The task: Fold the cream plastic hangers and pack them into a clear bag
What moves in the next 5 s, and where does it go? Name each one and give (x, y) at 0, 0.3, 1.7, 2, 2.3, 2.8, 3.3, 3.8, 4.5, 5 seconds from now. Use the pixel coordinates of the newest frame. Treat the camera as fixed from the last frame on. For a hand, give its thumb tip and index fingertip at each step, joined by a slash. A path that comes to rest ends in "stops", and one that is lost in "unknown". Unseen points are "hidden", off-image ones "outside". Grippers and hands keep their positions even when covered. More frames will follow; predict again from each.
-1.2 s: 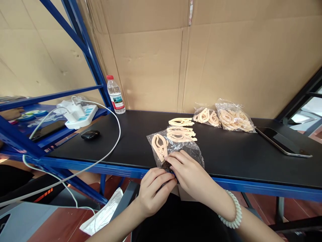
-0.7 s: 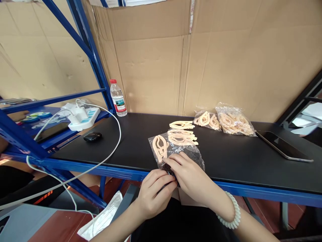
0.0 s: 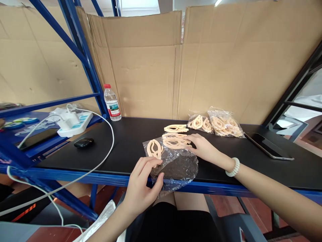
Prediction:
clear plastic bag: (171, 163) (171, 164) (169, 156) (171, 156) (182, 161) (190, 160) (191, 160) (191, 159) (190, 160) (185, 156)
cream folded plastic hanger: (154, 151) (154, 150) (156, 150) (157, 156) (168, 160) (181, 165) (181, 166) (181, 166) (181, 166) (177, 164)
cream folded plastic hanger: (177, 145) (184, 147) (183, 154) (175, 153) (186, 152) (189, 152) (189, 151) (188, 151) (187, 151) (178, 149)
left hand: (160, 172)/(164, 164) (160, 173)/(164, 165) (173, 162)/(176, 164) (181, 168)/(186, 167) (166, 156)/(164, 143) (172, 163)/(171, 148) (173, 160)/(174, 149) (172, 160)/(174, 149) (172, 159)/(174, 150) (166, 157)/(168, 143)
right hand: (187, 146)/(182, 141) (195, 150)/(191, 147) (193, 164)/(187, 162) (191, 163)/(185, 163) (202, 157)/(197, 157) (207, 153)/(203, 153) (201, 148)/(197, 149) (203, 154)/(198, 151) (203, 156)/(195, 155) (192, 152)/(187, 156)

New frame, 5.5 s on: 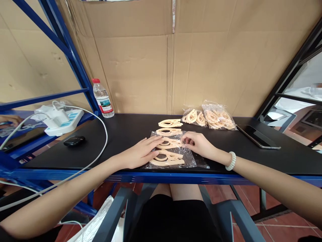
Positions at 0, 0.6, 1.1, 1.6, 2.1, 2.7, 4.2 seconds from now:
clear plastic bag: (177, 151) (176, 152) (178, 151) (178, 151) (178, 151) (179, 144) (176, 144)
cream folded plastic hanger: (167, 159) (167, 159) (167, 159) (167, 159) (167, 159) (169, 151) (170, 150)
cream folded plastic hanger: (169, 132) (169, 132) (169, 133) (181, 131) (186, 129) (192, 117) (174, 135)
left hand: (159, 152)/(166, 140) (155, 161)/(164, 141) (157, 159)/(166, 140) (157, 158)/(166, 139) (157, 158)/(166, 139) (161, 153)/(168, 136) (160, 139)/(164, 125)
right hand: (183, 145)/(182, 144) (193, 135)/(184, 136) (177, 135)/(180, 133) (189, 132)/(187, 132) (195, 130)/(195, 127) (202, 116)/(201, 115) (187, 137)/(186, 132)

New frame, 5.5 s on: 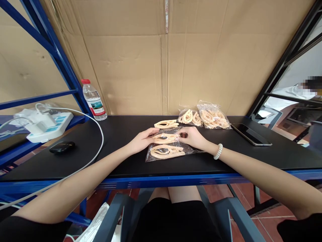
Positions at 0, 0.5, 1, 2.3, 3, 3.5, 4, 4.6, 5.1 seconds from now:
cream folded plastic hanger: (166, 123) (166, 123) (166, 123) (166, 123) (169, 122) (180, 119) (205, 140) (173, 148) (169, 149)
left hand: (157, 140)/(161, 131) (154, 139)/(159, 131) (157, 140)/(162, 138) (155, 135)/(159, 132) (156, 136)/(160, 133) (156, 135)/(159, 132) (151, 159)/(154, 146) (151, 159)/(156, 156) (150, 160)/(156, 155)
right hand: (178, 139)/(176, 138) (178, 137)/(177, 135) (179, 134)/(178, 135) (175, 126)/(169, 118) (176, 125)/(173, 121) (186, 119)/(182, 114) (215, 141)/(208, 132) (191, 148)/(184, 138) (189, 148)/(183, 138)

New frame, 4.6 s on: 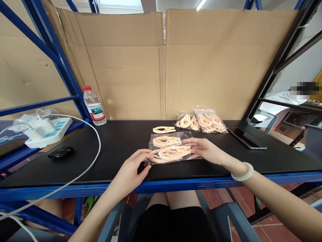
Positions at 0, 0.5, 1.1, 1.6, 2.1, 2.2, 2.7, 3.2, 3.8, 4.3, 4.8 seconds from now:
cream folded plastic hanger: (171, 153) (167, 154) (165, 154) stops
cream folded plastic hanger: (164, 130) (164, 130) (164, 130) (164, 130) (164, 130) (164, 130) (164, 130) (167, 127) (202, 141) (183, 143) (168, 141)
left hand: (149, 164)/(154, 161) (148, 165)/(155, 159) (148, 162)/(154, 159) (148, 163)/(154, 158) (148, 164)/(154, 157) (148, 163)/(154, 157) (148, 164)/(154, 157) (148, 164)/(154, 158) (148, 163)/(153, 157) (148, 164)/(153, 152) (148, 164)/(154, 153)
right hand: (189, 152)/(182, 143) (187, 152)/(181, 142) (188, 151)/(181, 146) (186, 127)/(180, 125) (166, 132)/(166, 129) (168, 133)/(168, 131) (167, 130)/(167, 130) (171, 122)/(170, 123) (212, 138)/(209, 137) (193, 140)/(191, 140) (179, 140)/(175, 138)

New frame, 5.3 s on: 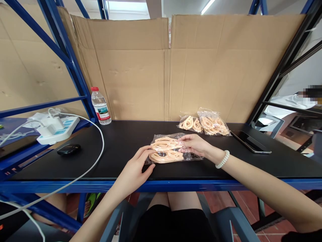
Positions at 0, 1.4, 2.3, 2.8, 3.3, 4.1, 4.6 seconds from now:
clear plastic bag: (174, 148) (177, 148) (179, 154) (177, 154) (182, 164) (181, 159) (180, 159)
left hand: (151, 163)/(157, 153) (174, 166)/(178, 151) (151, 159)/(169, 152) (169, 161)/(169, 157) (157, 170)/(159, 170) (161, 177)/(165, 179) (159, 169)/(156, 180)
right hand: (177, 144)/(178, 141) (188, 138)/(190, 138) (205, 159)/(200, 148) (197, 148)/(195, 148) (222, 166)/(211, 163) (213, 176)/(212, 178) (207, 165)/(210, 176)

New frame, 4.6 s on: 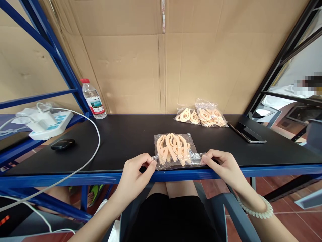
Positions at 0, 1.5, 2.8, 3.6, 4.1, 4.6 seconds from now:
clear plastic bag: (176, 151) (174, 149) (163, 130) (156, 125) (154, 124) (151, 119)
left hand: (154, 161)/(151, 172) (154, 168)/(158, 164) (154, 114)/(153, 113) (150, 115)/(149, 112) (153, 119)/(152, 115) unknown
right hand: (202, 156)/(205, 166) (203, 162)/(194, 157) (174, 113)/(175, 115) (161, 117)/(161, 114) (156, 121)/(156, 117) (151, 115)/(153, 112)

